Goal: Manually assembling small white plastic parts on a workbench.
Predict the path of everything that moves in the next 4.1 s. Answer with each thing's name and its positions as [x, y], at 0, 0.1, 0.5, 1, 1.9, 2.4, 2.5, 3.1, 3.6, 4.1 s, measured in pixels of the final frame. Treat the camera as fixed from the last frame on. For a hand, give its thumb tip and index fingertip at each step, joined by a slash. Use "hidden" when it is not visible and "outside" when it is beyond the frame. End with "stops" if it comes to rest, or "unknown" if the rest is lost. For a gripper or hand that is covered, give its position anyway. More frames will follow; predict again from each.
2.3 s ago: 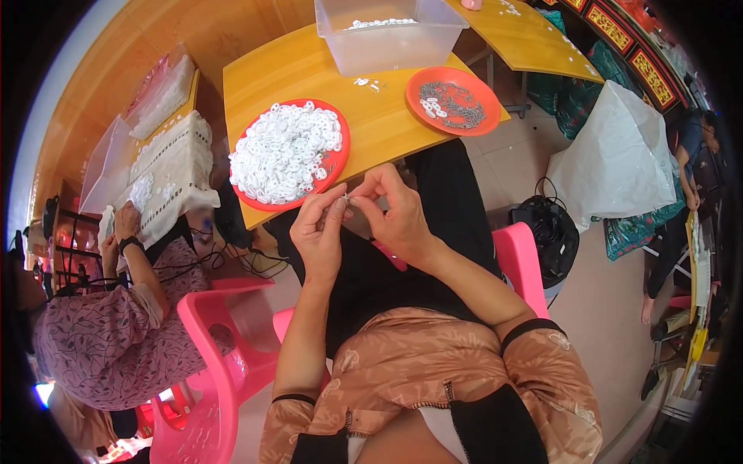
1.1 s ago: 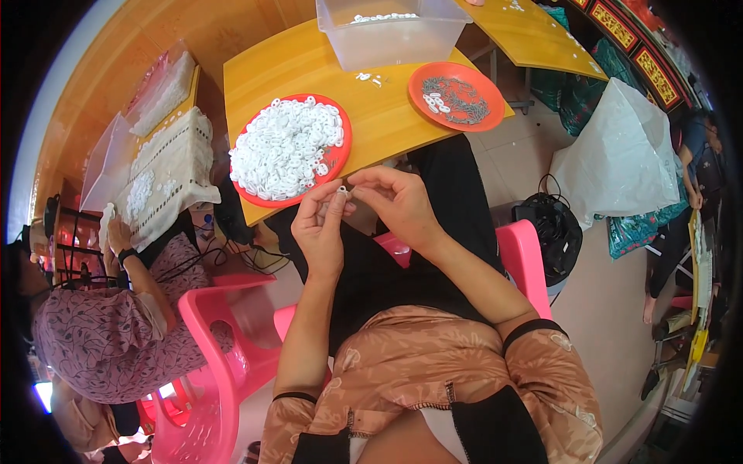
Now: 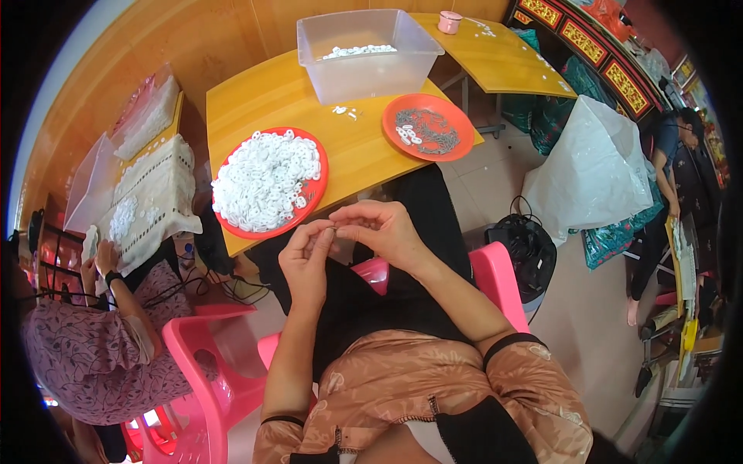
right hand: [345, 232]/[339, 218] [347, 229]/[342, 217] [354, 220]/[348, 211] [346, 230]/[340, 212] [347, 227]/[355, 216] [350, 229]/[371, 225] [348, 229]/[371, 225] [344, 231]/[339, 208] [350, 227]/[347, 222] [349, 228]/[347, 223]

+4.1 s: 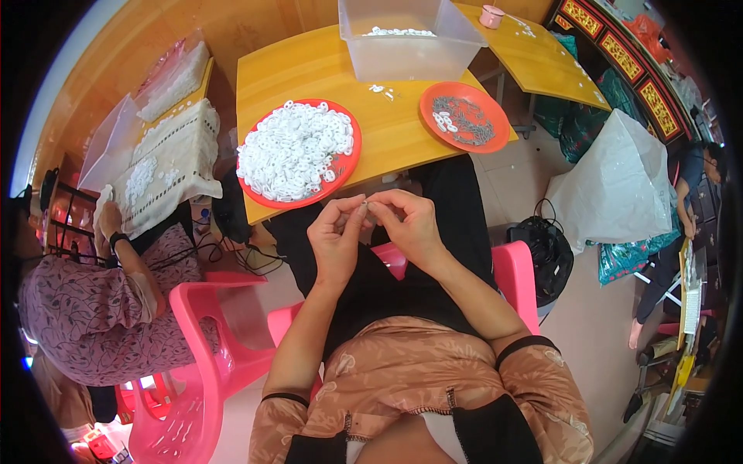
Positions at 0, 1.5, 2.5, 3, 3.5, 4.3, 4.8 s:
small white plastic part: [366, 203] [308, 179] [318, 180] [323, 177] [326, 179] [334, 192] [333, 200]
small white plastic part: hidden hidden [332, 177] [342, 173] [335, 179] [339, 190] [338, 198]
left hand: [366, 210]/[365, 198] [311, 183]/[308, 173] [322, 184]/[321, 174] [322, 187]/[319, 177] [328, 189]/[325, 179] [343, 200]/[340, 184] [343, 207]/[345, 183]
right hand: [377, 207]/[375, 202] [350, 142]/[352, 138] [342, 176]/[335, 178] [346, 173]/[339, 165] [343, 179]/[335, 169] [347, 186]/[345, 162] [347, 193]/[353, 162]

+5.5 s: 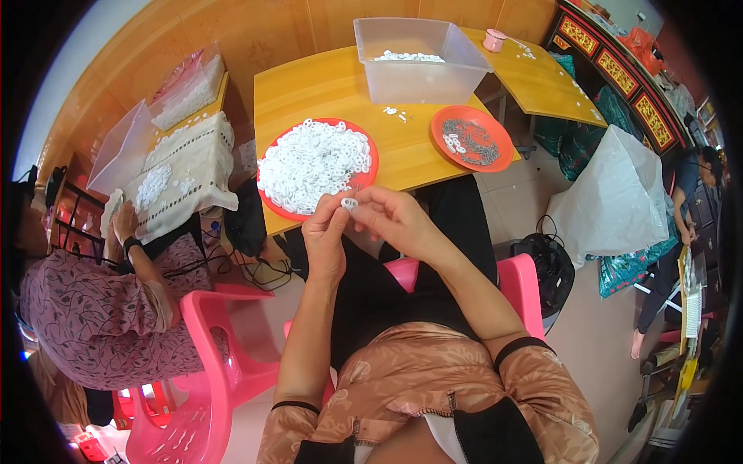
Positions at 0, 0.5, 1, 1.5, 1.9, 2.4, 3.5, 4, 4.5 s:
small white plastic part: [347, 204] [350, 207] [353, 209] [352, 198] [360, 196] hidden hidden hidden hidden
left hand: [348, 208]/[354, 195] [345, 210]/[361, 191] [345, 209]/[361, 197] [348, 204]/[357, 189] [358, 204]/[357, 188] [411, 235]/[413, 228] [344, 201]/[337, 187] [348, 201]/[346, 190] [345, 200]/[342, 197]
right hand: [361, 208]/[359, 212] [359, 220]/[365, 204] [357, 220]/[366, 205] [365, 200]/[366, 211] [369, 188]/[375, 208] [374, 145]/[379, 147] [351, 180]/[359, 181] [352, 191]/[353, 201] [354, 195]/[356, 200]

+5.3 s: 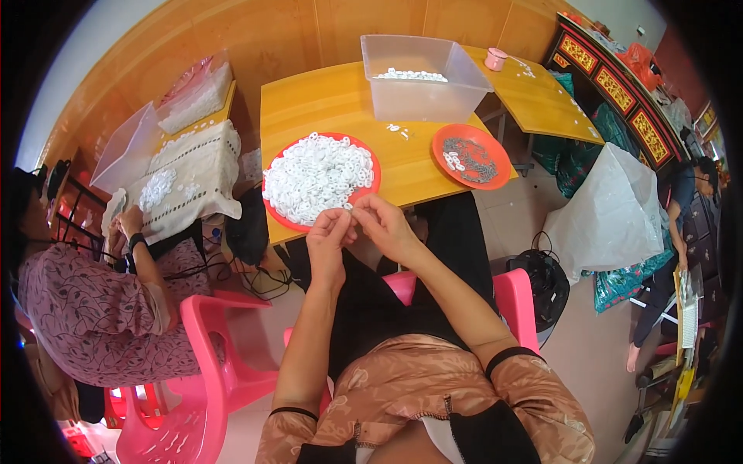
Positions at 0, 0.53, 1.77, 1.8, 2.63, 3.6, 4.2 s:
small white plastic part: [348, 206] [347, 208] [348, 207] [349, 208] [350, 212] [353, 217] [361, 218]
left hand: [348, 213]/[350, 214] [344, 214]/[348, 214] [350, 217]/[350, 213] [350, 216]/[350, 213] [349, 216]/[349, 213] [353, 220]/[355, 221] [361, 223]/[358, 219]

